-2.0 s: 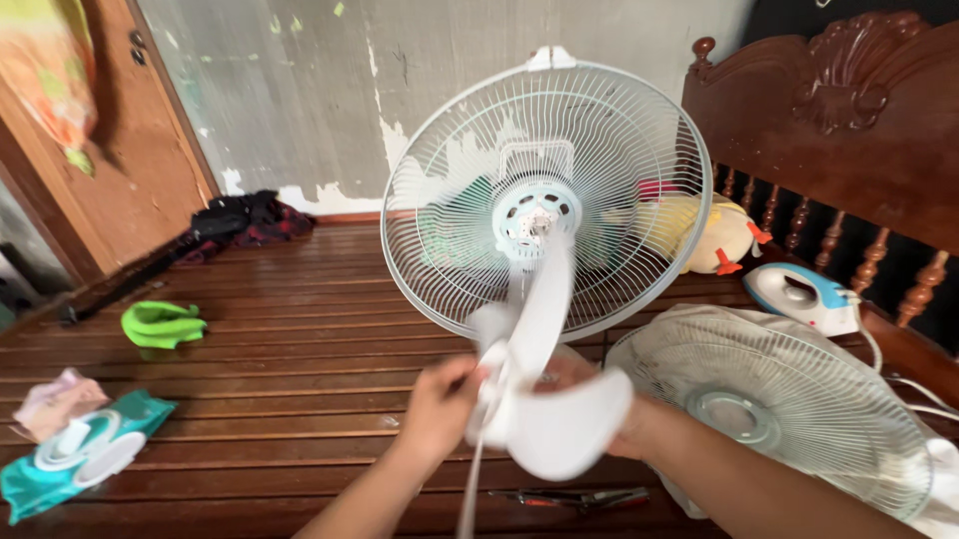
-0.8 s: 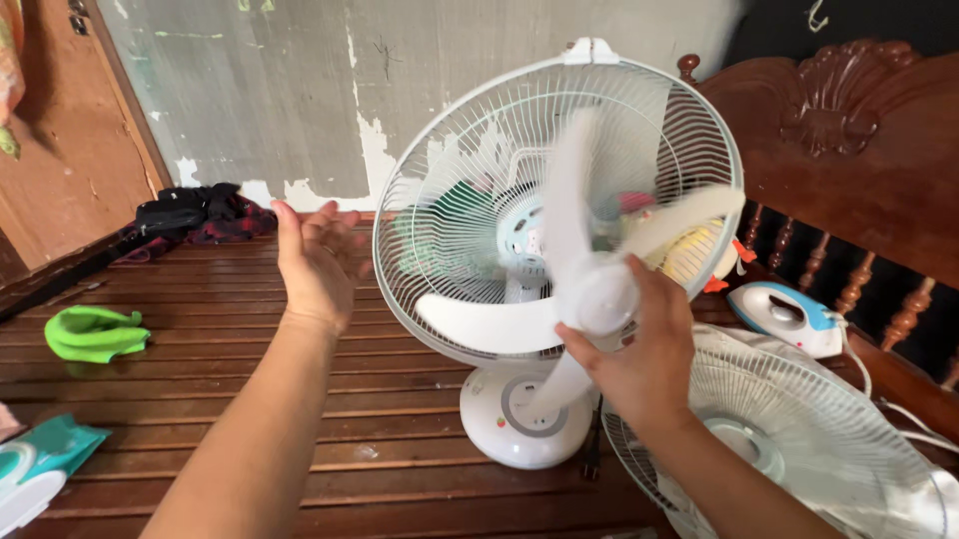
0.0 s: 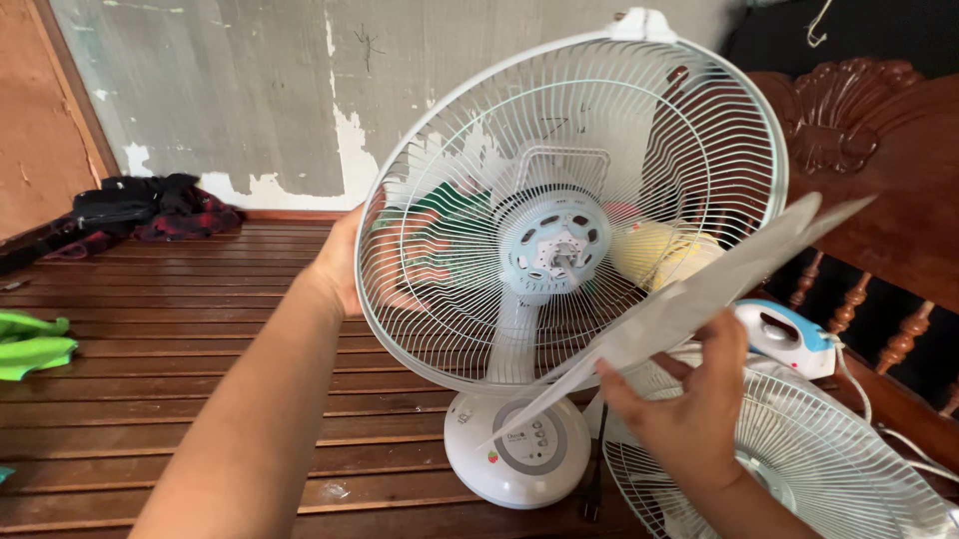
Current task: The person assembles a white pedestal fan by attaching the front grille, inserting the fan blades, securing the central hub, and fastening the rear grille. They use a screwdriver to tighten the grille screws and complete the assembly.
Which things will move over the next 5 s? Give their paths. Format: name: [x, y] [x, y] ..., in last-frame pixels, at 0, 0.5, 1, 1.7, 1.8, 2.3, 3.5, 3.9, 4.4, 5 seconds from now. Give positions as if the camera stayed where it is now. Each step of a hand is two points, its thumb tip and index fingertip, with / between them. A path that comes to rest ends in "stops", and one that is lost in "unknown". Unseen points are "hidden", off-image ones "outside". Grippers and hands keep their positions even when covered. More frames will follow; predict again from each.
white five-blade fan propeller: [659, 322] [588, 278] [577, 268] [581, 261] [581, 270] [592, 373] [634, 536] outside [580, 441] [598, 373]
thin white plastic grille ring: [569, 210] [579, 191] [583, 208] [609, 298] [565, 334] [460, 441] [528, 418] stops
small white round hub cap: hidden hidden hidden hidden hidden hidden hidden hidden [773, 456] [759, 387]
round wire front grille: [757, 482] [757, 482] [757, 482] [757, 482] [757, 482] [757, 482] [759, 440] [742, 440] stops
left hand: [375, 185]/[437, 220] [404, 224]/[416, 161] [402, 185]/[437, 199] [416, 202]/[420, 196] [396, 201]/[412, 207] [379, 384]/[342, 413] outside/[517, 500] outside [529, 509]/[538, 497] [538, 458]/[540, 445]
right hand: [598, 362]/[696, 285] [554, 322]/[638, 242] [540, 302]/[611, 227] [546, 317]/[629, 228] [555, 340]/[619, 262] outside outside outside [794, 469]/[750, 451] [720, 345]/[735, 344]

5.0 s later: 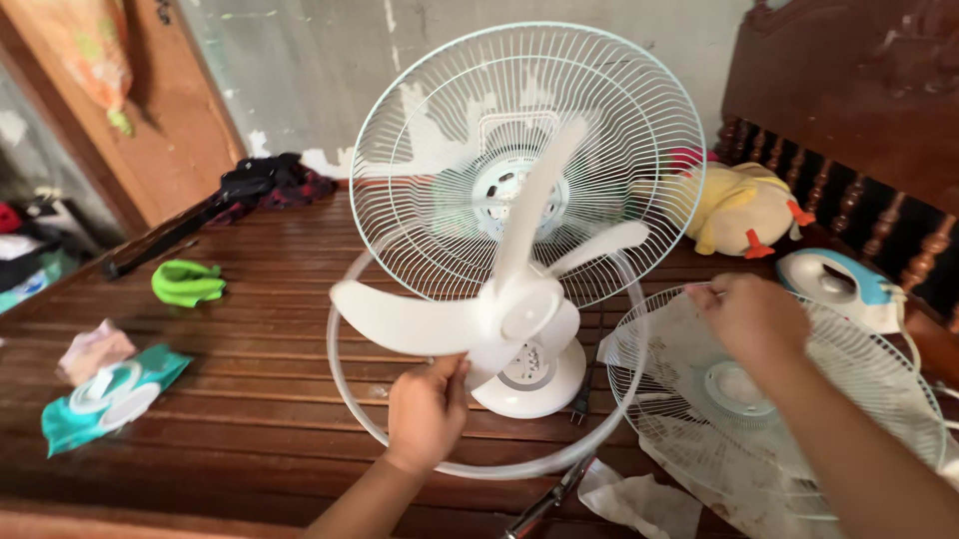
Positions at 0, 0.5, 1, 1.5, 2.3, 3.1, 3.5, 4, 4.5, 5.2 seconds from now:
white five-blade fan propeller: [521, 307] [529, 235] [620, 230] [675, 184] [624, 205] [511, 255] [516, 231] [513, 221] [536, 250] [531, 250]
thin white plastic grille ring: [487, 341] [487, 341] [487, 341] [578, 373] [494, 448] [533, 400] stops
small white round hub cap: [672, 328] [647, 266] [647, 263] [704, 225] [669, 252] [537, 284] [540, 261] [532, 254] [552, 288] [546, 289]
white fan body with rear grille: [518, 198] [518, 198] [518, 198] [518, 198] [518, 198] [529, 201] [528, 199] [537, 199] [543, 211] [546, 211]
left hand: [462, 364]/[468, 357] [477, 310]/[479, 289] [553, 311]/[554, 294] [490, 264]/[504, 265] [444, 325]/[450, 325] [419, 276]/[391, 260] [417, 283]/[421, 254] stops
right hand: [684, 297]/[709, 299] [599, 275]/[618, 230] [596, 284]/[649, 175] [633, 237]/[703, 124] [591, 269]/[627, 135] [505, 300]/[520, 211] [498, 274]/[530, 192] [488, 265]/[537, 184] [512, 285]/[568, 222] [504, 282]/[564, 222]

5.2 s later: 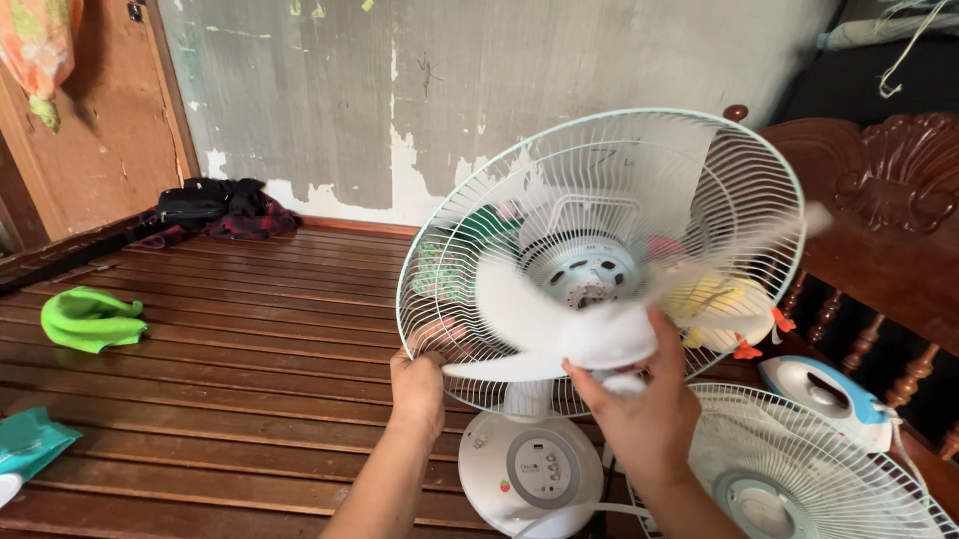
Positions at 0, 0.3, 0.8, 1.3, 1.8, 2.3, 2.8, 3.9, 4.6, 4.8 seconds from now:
white five-blade fan propeller: [607, 335] [612, 342] [644, 395] [629, 358] [613, 333] [610, 333] [597, 325] [595, 310] [579, 304] [587, 307]
small white round hub cap: [625, 385] [616, 392] [613, 397] [611, 403] [618, 386] [615, 385] [614, 369] [611, 350] [610, 360] [626, 346]
white fan body with rear grille: [584, 283] [582, 286] [585, 297] [596, 280] [592, 280] [589, 279] [579, 275] [609, 277] stops
left hand: [442, 358]/[452, 320] [443, 363]/[453, 325] [476, 404]/[468, 367] [590, 282]/[572, 287] [627, 291]/[615, 298] [623, 294]/[619, 298] [578, 313]/[576, 319] [531, 303]/[516, 304] [568, 337]/[562, 339] [574, 335]/[554, 335]
right hand: [568, 370]/[651, 309] [572, 373]/[664, 326] [597, 406]/[707, 378] [569, 380]/[676, 346] [573, 366]/[660, 311] [568, 364]/[655, 309] [561, 363]/[638, 296] [562, 353]/[650, 277] [632, 351]/[611, 330] [604, 355]/[631, 309]

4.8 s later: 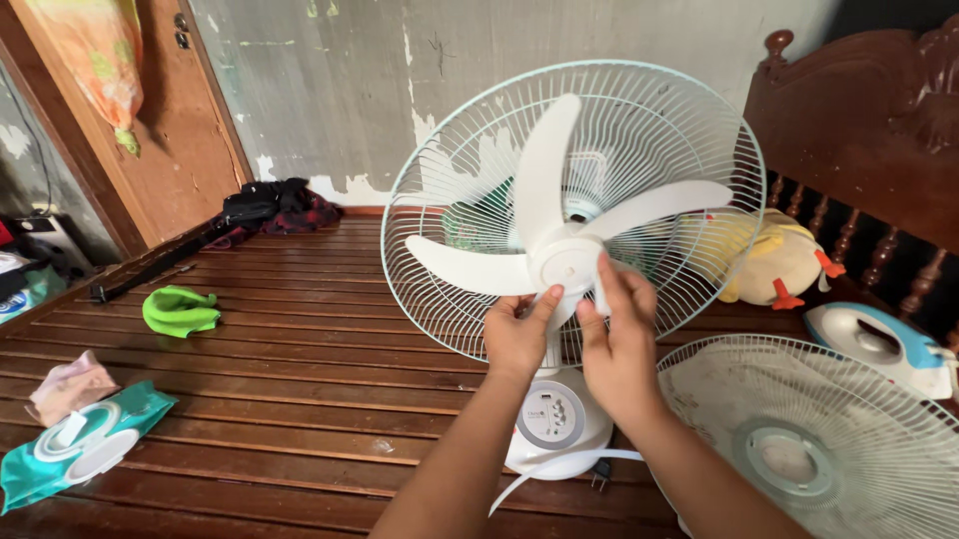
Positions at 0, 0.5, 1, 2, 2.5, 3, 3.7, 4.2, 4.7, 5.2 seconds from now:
white five-blade fan propeller: [566, 262] [575, 267] [567, 263] [571, 260] [574, 254] [574, 255] [576, 255] [573, 252] [582, 282] [581, 358]
small white round hub cap: [598, 293] [618, 326] [617, 283] [624, 275] [608, 306] [580, 279] [580, 276] [583, 272] [596, 312] [597, 413]
left hand: [558, 289]/[545, 292] [558, 290]/[537, 279] [567, 309]/[549, 332] [551, 283]/[518, 267] [559, 278]/[523, 270] [550, 283]/[528, 274] [546, 283]/[532, 269] [545, 283]/[529, 273] [548, 316]/[529, 286] [549, 385]/[537, 349]
right hand: [578, 304]/[600, 259] [636, 282]/[622, 291] [586, 268]/[612, 243] [591, 261]/[613, 245] [612, 302]/[631, 281] [566, 297]/[572, 276] [575, 301]/[570, 275] [579, 296]/[577, 275] [586, 337]/[605, 317] [592, 435]/[610, 406]

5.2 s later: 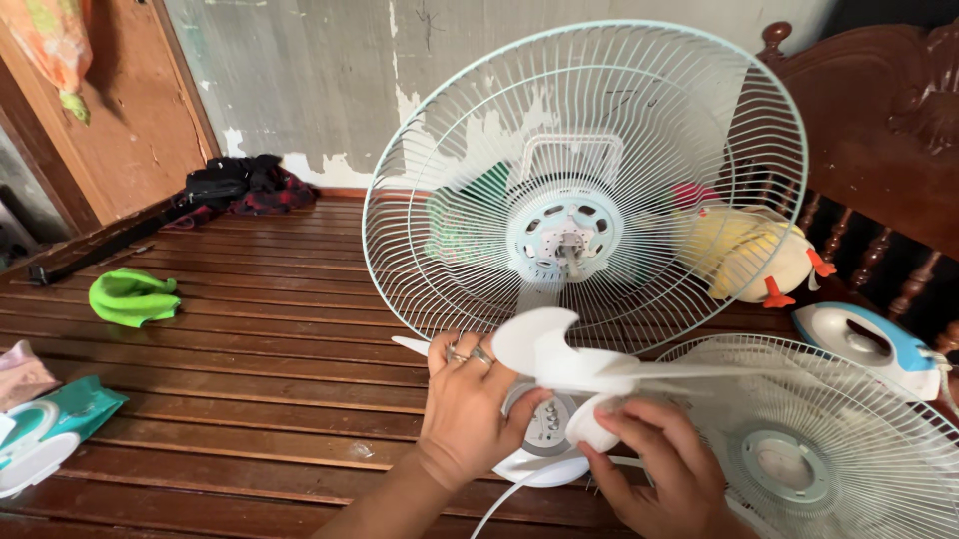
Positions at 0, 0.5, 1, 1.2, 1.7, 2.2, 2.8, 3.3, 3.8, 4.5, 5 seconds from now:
white five-blade fan propeller: [577, 364] [572, 325] [615, 401] [615, 399] [562, 312] [499, 338] [554, 304] [550, 303] [552, 299] [592, 335] [564, 320]
small white round hub cap: [593, 424] [699, 452] [764, 491] [755, 491] [757, 511] [814, 496] [683, 444] [699, 507] [745, 504] hidden hidden
left hand: [542, 393]/[529, 353] [540, 346]/[536, 316] [555, 412]/[566, 376] [555, 412]/[566, 377] [539, 345]/[534, 326] [482, 367]/[485, 341] [529, 328]/[516, 302] [523, 327]/[500, 309] [522, 330]/[492, 307] [548, 368]/[551, 342] [520, 341]/[527, 326]
right hand: [587, 446]/[608, 417] [688, 479]/[716, 435] outside/[786, 498] outside/[775, 498] [752, 525]/[783, 491] [793, 506]/[819, 483] [671, 459]/[693, 419] [702, 518]/[711, 487] [751, 436]/[703, 450] [667, 410]/[674, 413] [658, 394]/[690, 408]

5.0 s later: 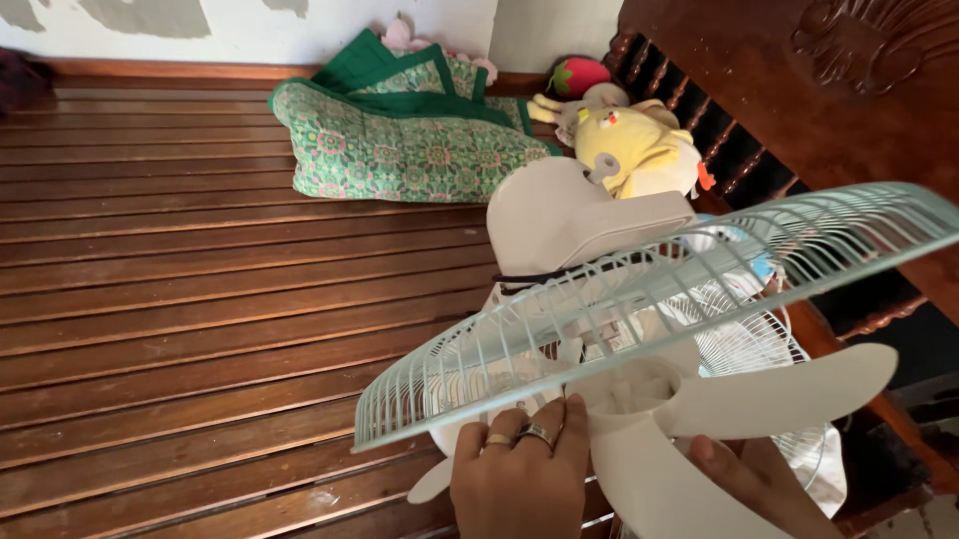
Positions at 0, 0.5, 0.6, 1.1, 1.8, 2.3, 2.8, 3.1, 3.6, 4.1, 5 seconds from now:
white five-blade fan propeller: [626, 397] [632, 406] [632, 402] [630, 406] [612, 364] [611, 356] [634, 376] [645, 372] [662, 410] [660, 385] [653, 378]
small white round hub cap: hidden [712, 469] [712, 457] [687, 443] [647, 420] hidden hidden hidden [693, 432] [671, 418] [670, 420]
white fan body with rear grille: [584, 314] [584, 314] [584, 314] [584, 314] [603, 315] [606, 315] [622, 316] stops
left hand: [568, 433]/[567, 398] [567, 429]/[566, 397] [569, 429]/[564, 398] [565, 444]/[562, 403] [605, 177]/[592, 186] [607, 179]/[587, 176] [193, 146]/[227, 128] [597, 508]/[558, 433] [663, 450]/[591, 409] [650, 429]/[585, 413] [636, 425]/[571, 420]
right hand: [700, 431]/[691, 399] [692, 445]/[697, 401] [678, 434]/[684, 386] [640, 414]/[649, 363] [641, 387]/[643, 337] [651, 391]/[658, 342] [665, 391]/[681, 337] [671, 397]/[696, 331] [684, 439]/[742, 390] [641, 438]/[702, 416] [655, 440]/[696, 418]

